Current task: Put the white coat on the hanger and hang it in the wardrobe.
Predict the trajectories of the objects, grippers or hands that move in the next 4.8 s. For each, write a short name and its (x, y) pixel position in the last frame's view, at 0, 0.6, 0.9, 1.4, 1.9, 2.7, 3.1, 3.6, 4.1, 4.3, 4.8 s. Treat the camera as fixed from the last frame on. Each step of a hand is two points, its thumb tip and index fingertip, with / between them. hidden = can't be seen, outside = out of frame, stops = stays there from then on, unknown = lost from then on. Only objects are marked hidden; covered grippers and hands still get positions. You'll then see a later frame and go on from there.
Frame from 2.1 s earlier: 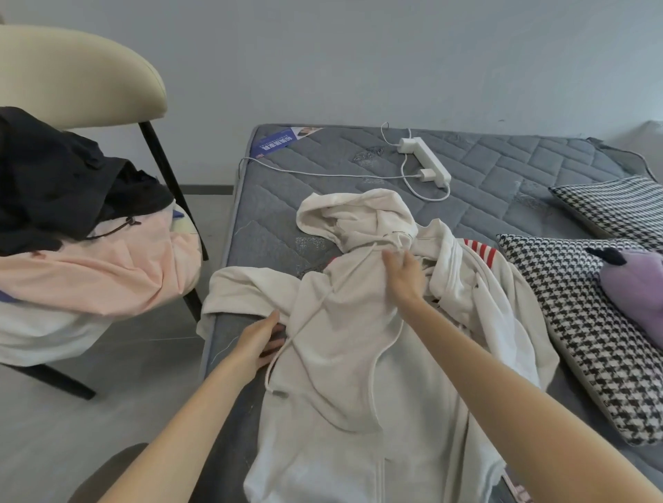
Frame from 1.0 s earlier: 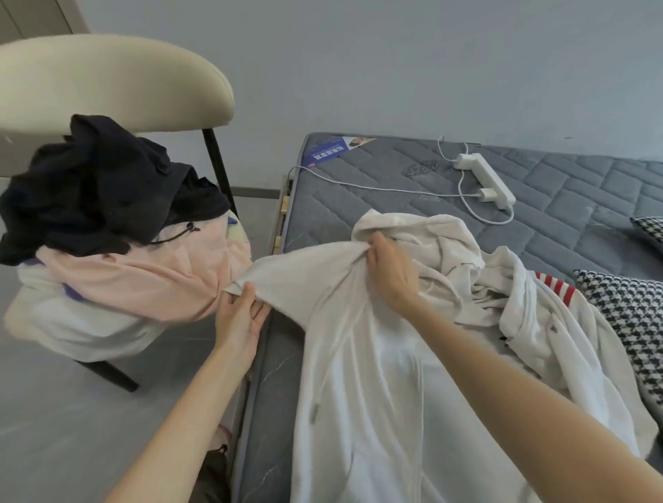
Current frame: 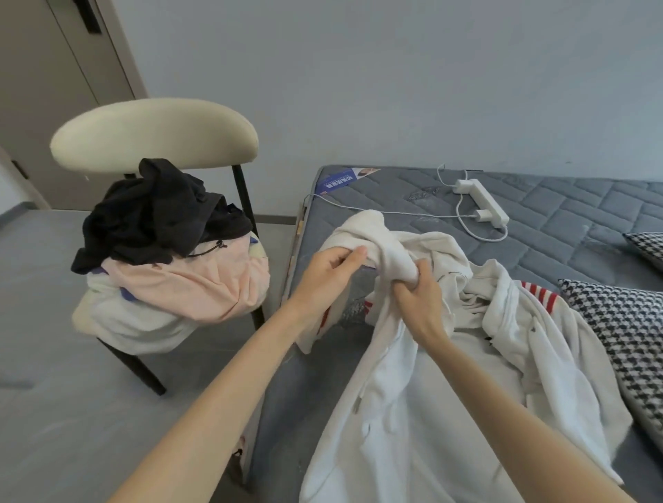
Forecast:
white zip hoodie with red stripes: (440, 379) (442, 397) (430, 391) (421, 381) (397, 367) (409, 371) (423, 381) (406, 381) (408, 390) (409, 405) (404, 412)
left hand: (362, 249)/(372, 263) (307, 330)/(306, 313) (341, 333)/(321, 335) (303, 310)/(299, 317) (286, 312)/(278, 312) (403, 333)/(401, 309) (441, 341)/(436, 320) (466, 407)/(462, 419) (452, 418)/(449, 409) (437, 499)/(434, 477) (414, 454)/(413, 458)
right hand: (397, 281)/(405, 278) (372, 315)/(356, 302) (412, 310)/(420, 286) (396, 263)/(395, 275) (371, 265)/(384, 247) (501, 374)/(532, 345) (571, 342)/(555, 346) (566, 440)/(564, 444) (552, 461)/(574, 473) outside (499, 427)/(490, 425)

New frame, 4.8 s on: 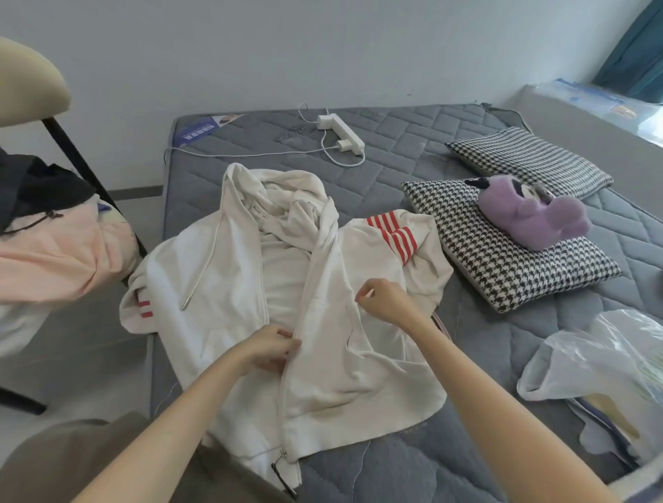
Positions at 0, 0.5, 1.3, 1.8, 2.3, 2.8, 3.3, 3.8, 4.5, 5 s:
white zip hoodie with red stripes: (288, 311) (287, 297) (275, 293) (280, 295) (283, 305) (278, 308) (278, 308) (278, 308) (278, 308) (272, 293)
pink plastic hanger: (441, 328) hidden hidden hidden (451, 350) (455, 342) (517, 238) (397, 212) (283, 278) (326, 211)
left hand: (303, 341)/(304, 344) (308, 308)/(307, 309) (283, 308)/(290, 303) (280, 321)/(266, 322) (323, 316)/(330, 291) (322, 329)/(328, 305) (346, 277)/(352, 248) (300, 253)/(288, 195) (208, 272)/(231, 254) (221, 255)/(224, 243)
right hand: (363, 297)/(358, 299) (339, 231)/(332, 232) (282, 204)/(283, 202) (334, 238)/(325, 227) (445, 308)/(456, 302) (450, 312)/(454, 312) (561, 224)/(550, 217) (467, 182)/(449, 172) (323, 251)/(319, 248) (337, 203)/(339, 217)

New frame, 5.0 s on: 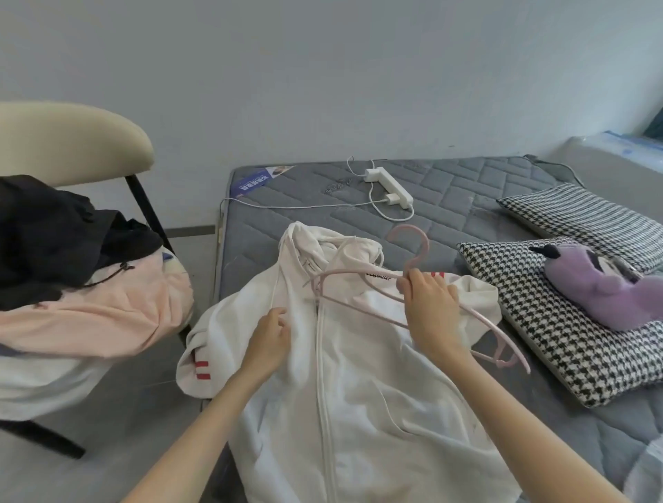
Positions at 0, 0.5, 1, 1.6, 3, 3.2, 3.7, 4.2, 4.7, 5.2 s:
white zip hoodie with red stripes: (329, 363) (331, 359) (330, 360) (330, 360) (343, 366) (340, 368) (339, 366) (332, 361) (339, 361) (347, 344)
pink plastic hanger: (406, 296) (408, 298) (407, 304) (329, 314) (314, 314) (319, 307) (321, 286) (319, 288) (324, 277) (329, 269)
left hand: (284, 322)/(285, 307) (317, 310)/(299, 310) (302, 318)/(299, 318) (310, 327)/(305, 327) (285, 366)/(279, 349) (294, 335)/(284, 328) (292, 309)/(283, 306) (294, 308)/(282, 312) (308, 300)/(298, 303) (320, 294)/(319, 294)
right hand: (408, 278)/(409, 292) (411, 272)/(410, 286) (408, 277)/(411, 295) (325, 289)/(326, 303) (342, 347)/(343, 343) (399, 329)/(402, 329) (447, 327)/(462, 312) (401, 310)/(403, 305) (407, 273)/(415, 277) (415, 216)/(412, 212)

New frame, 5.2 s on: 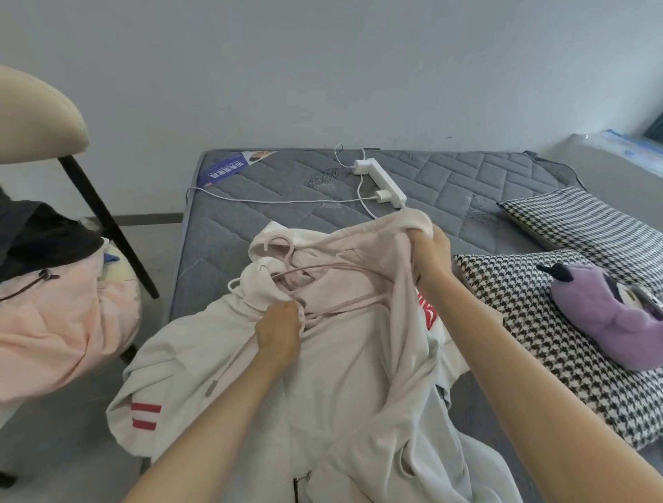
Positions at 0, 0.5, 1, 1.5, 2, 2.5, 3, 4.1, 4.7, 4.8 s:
white zip hoodie with red stripes: (321, 379) (307, 377) (311, 402) (314, 429) (314, 455) (317, 458) (319, 447) (313, 457) (320, 460) (322, 452)
pink plastic hanger: (306, 282) (291, 277) stops
left hand: (292, 316)/(292, 314) (296, 363)/(295, 362) (297, 374)/(291, 348) outside outside (278, 480)/(271, 491) outside outside outside outside
right hand: (410, 231)/(406, 225) (328, 362)/(342, 320) (331, 356)/(321, 341) outside/(312, 474) outside outside outside outside outside outside

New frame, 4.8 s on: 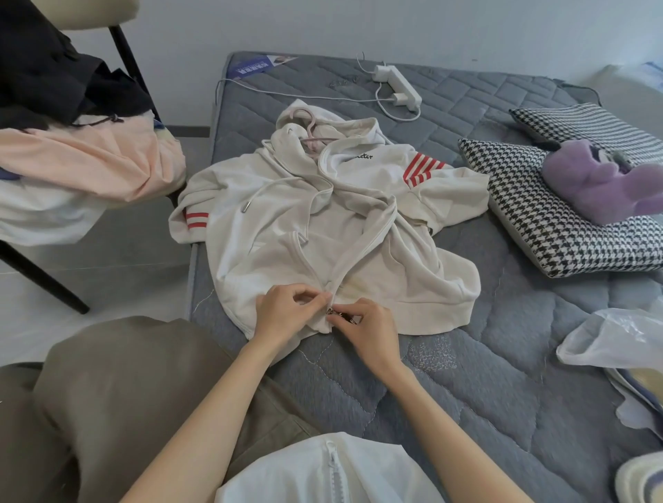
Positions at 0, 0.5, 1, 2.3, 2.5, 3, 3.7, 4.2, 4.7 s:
left hand: (334, 293)/(326, 300) (332, 288)/(325, 295) (323, 272)/(324, 273) (336, 332)/(341, 343) (339, 328)/(338, 332) (329, 290)/(326, 296) (337, 299)/(334, 308) (333, 307)/(312, 339) (334, 310)/(314, 333)
right hand: (327, 314)/(328, 303) (328, 325)/(320, 306) (326, 316)/(321, 314) (381, 296)/(378, 299) (380, 296)/(377, 300) (345, 309)/(345, 312) (342, 309)/(339, 312) (338, 316)/(336, 318) (335, 320)/(333, 327)

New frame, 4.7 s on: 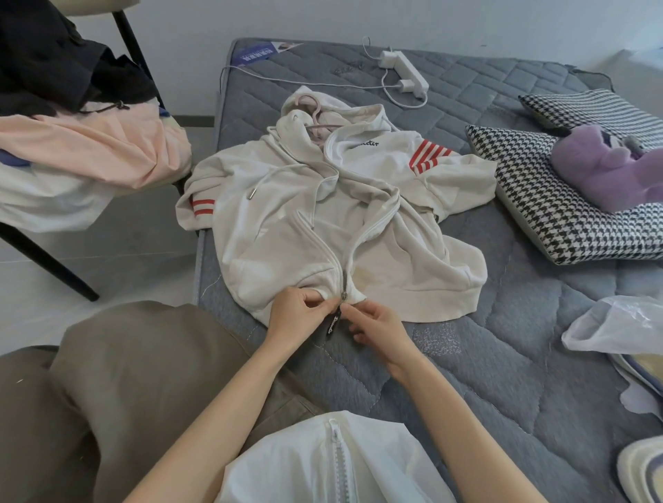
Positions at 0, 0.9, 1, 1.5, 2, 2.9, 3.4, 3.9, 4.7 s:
left hand: (340, 295)/(319, 317) (332, 308)/(318, 325) (334, 307)/(332, 320) (333, 304)/(334, 311) (331, 303)/(335, 310) (347, 298)/(338, 307) (342, 300)/(322, 332) (342, 264)/(326, 283) (333, 217)/(322, 228)
right hand: (341, 304)/(339, 311) (345, 290)/(337, 299) (349, 293)/(342, 294) (336, 302)/(335, 283) (333, 301)/(340, 294) (347, 252)/(344, 252) (347, 241)/(347, 241) (341, 246)/(341, 247) (337, 183)/(334, 183)

